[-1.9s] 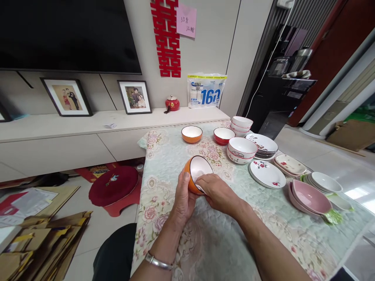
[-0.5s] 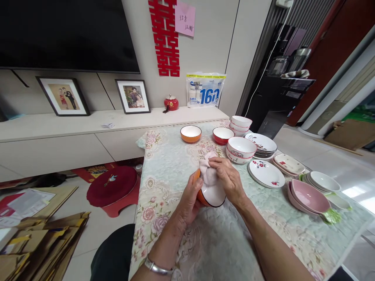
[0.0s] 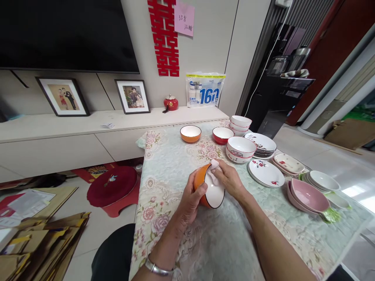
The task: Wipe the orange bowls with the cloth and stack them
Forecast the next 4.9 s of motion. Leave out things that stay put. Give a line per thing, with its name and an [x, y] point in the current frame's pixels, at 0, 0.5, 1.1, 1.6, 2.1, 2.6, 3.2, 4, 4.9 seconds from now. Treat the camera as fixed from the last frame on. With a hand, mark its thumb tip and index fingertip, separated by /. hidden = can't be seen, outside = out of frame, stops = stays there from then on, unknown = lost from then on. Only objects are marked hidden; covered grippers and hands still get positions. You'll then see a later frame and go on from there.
orange bowl with white inside: [209, 186] [208, 184] [202, 184] [204, 182] [201, 183] [203, 182] [197, 178] [205, 178] [199, 174]
pale pink cloth: [213, 170] [218, 165] [214, 167] [217, 167] [215, 168] [217, 167] [211, 176] [199, 181] [194, 186]
left hand: [207, 182]/[204, 168] [208, 185]/[201, 167] [202, 184]/[195, 166] [205, 183]/[195, 167] [201, 182]/[191, 167] [203, 182]/[193, 166] [189, 173]/[187, 165] [193, 172]/[195, 165] [188, 171]/[190, 166]
right hand: [213, 169]/[210, 165] [217, 169]/[214, 165] [211, 170]/[208, 163] [215, 172]/[212, 164] [213, 172]/[209, 163] [214, 171]/[211, 165] [206, 174]/[207, 177] [202, 178]/[196, 173] [200, 191]/[196, 194]

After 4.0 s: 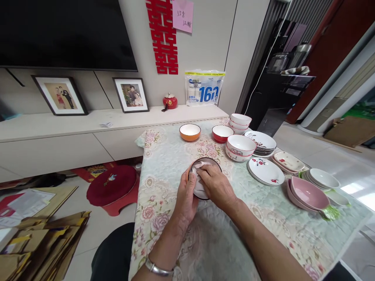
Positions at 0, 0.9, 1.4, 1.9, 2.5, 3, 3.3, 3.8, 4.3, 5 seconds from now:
orange bowl with white inside: [205, 176] [199, 173] [206, 175] [213, 176] [204, 175] [206, 173] [211, 181] [207, 176] [213, 181] [217, 182]
pale pink cloth: [199, 180] [193, 185] [222, 169] [219, 163] [215, 157] [205, 167] [207, 169] [210, 164] [212, 163] [223, 159]
left hand: [193, 171]/[195, 164] [187, 170]/[189, 164] [188, 170]/[195, 164] [195, 175]/[199, 173] [199, 176]/[198, 165] [211, 186]/[205, 172] [219, 192]/[214, 181] [212, 185]/[206, 173] [218, 193]/[214, 184] [216, 191]/[213, 178]
right hand: [202, 177]/[196, 172] [200, 190]/[196, 193] [208, 176]/[206, 170] [225, 157]/[220, 162] [221, 160]/[216, 159] [200, 184]/[197, 180] [211, 171]/[205, 165] [216, 165]/[210, 161] [217, 164]/[211, 160] [225, 157]/[220, 165]

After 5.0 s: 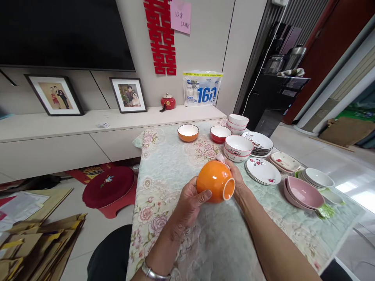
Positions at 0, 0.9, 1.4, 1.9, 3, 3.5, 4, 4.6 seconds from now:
orange bowl with white inside: [215, 182] [205, 181] [206, 174] [214, 184] [200, 174] [209, 176] [215, 185] [205, 183]
pale pink cloth: [221, 159] [203, 168] [213, 164] [221, 161] [207, 163] [221, 160] [222, 162] [204, 168]
left hand: [214, 191]/[211, 178] [212, 189]/[206, 184] [205, 187]/[201, 173] [214, 195]/[207, 185] [205, 183]/[198, 174] [211, 191]/[204, 180] [211, 190]/[208, 183] [212, 189]/[205, 184]
right hand: [223, 157]/[218, 165] [209, 172]/[202, 167] unknown

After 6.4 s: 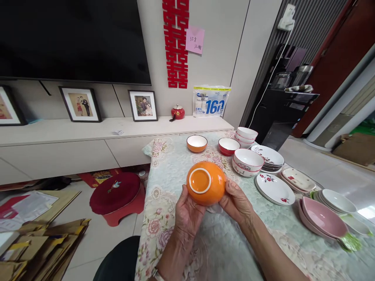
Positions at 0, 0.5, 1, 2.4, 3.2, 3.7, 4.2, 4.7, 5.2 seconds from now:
orange bowl with white inside: [206, 183] [225, 137] [229, 136] [229, 142] stops
orange bowl with white inside: [197, 144] [197, 144] [197, 144] [196, 143] [204, 175] [205, 175] [206, 184] [197, 181] [207, 187]
pale pink cloth: [214, 208] [214, 208] [214, 208] [214, 208] [214, 208] [214, 208] [214, 208] [222, 185] [206, 188]
left hand: [187, 184]/[194, 174] [203, 188]/[204, 186] [206, 187]/[205, 185] [208, 187]/[206, 185] [193, 189]/[186, 178] [202, 186]/[189, 174] [199, 184]/[192, 172] [188, 179]/[184, 173] [203, 185]/[195, 174]
right hand: [225, 183]/[217, 177] [228, 141]/[228, 142] [227, 141]/[227, 141] [196, 153]/[197, 148] [216, 184]/[210, 181] [214, 177]/[212, 175] [215, 183]/[211, 171] [224, 187]/[219, 178] [208, 187]/[204, 186]

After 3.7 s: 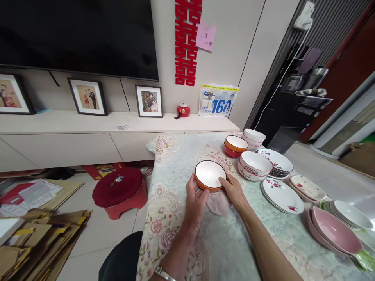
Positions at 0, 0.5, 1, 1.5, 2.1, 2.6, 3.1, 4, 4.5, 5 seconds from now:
orange bowl with white inside: [210, 176] [212, 186] [203, 182] [213, 189] [210, 185] [210, 183] [210, 184] [212, 186] [210, 186] [213, 185]
pale pink cloth: [219, 204] [219, 204] [228, 188] [213, 190] [211, 200] [209, 201] [210, 201] [210, 199] [212, 201] hidden
left hand: [208, 188]/[194, 174] [205, 186]/[198, 173] [194, 179]/[189, 173] [209, 187]/[201, 175] [203, 184]/[197, 175] [204, 182]/[196, 176] unknown
right hand: [220, 179]/[218, 177] [222, 185]/[217, 173] [230, 190]/[225, 181] [213, 189]/[209, 188] [210, 207]/[197, 195] [214, 202]/[207, 201] [206, 205]/[207, 207] [209, 209]/[204, 209] [205, 207]/[200, 200] [210, 203]/[206, 203]

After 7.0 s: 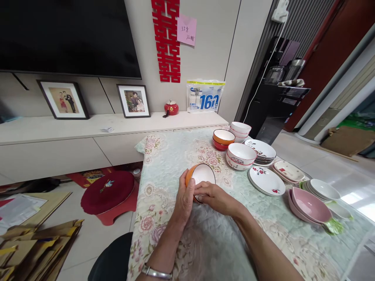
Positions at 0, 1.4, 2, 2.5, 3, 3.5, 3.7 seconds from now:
orange bowl with white inside: [200, 181] [204, 186] [203, 189] [206, 182] [201, 187] stops
pale pink cloth: [198, 195] [204, 181] [200, 203] [205, 189] [204, 190] [206, 201] [204, 201]
left hand: [191, 176]/[188, 169] [202, 184]/[195, 172] [194, 180]/[194, 171] [207, 188]/[192, 173] [198, 181]/[192, 170] [202, 185]/[191, 172] [197, 183]/[189, 171]
right hand: [199, 197]/[193, 204] [202, 187]/[201, 187] [203, 202]/[194, 206] [204, 191]/[201, 191] [209, 190]/[204, 194] [202, 194]/[197, 198] [206, 200]/[199, 205]

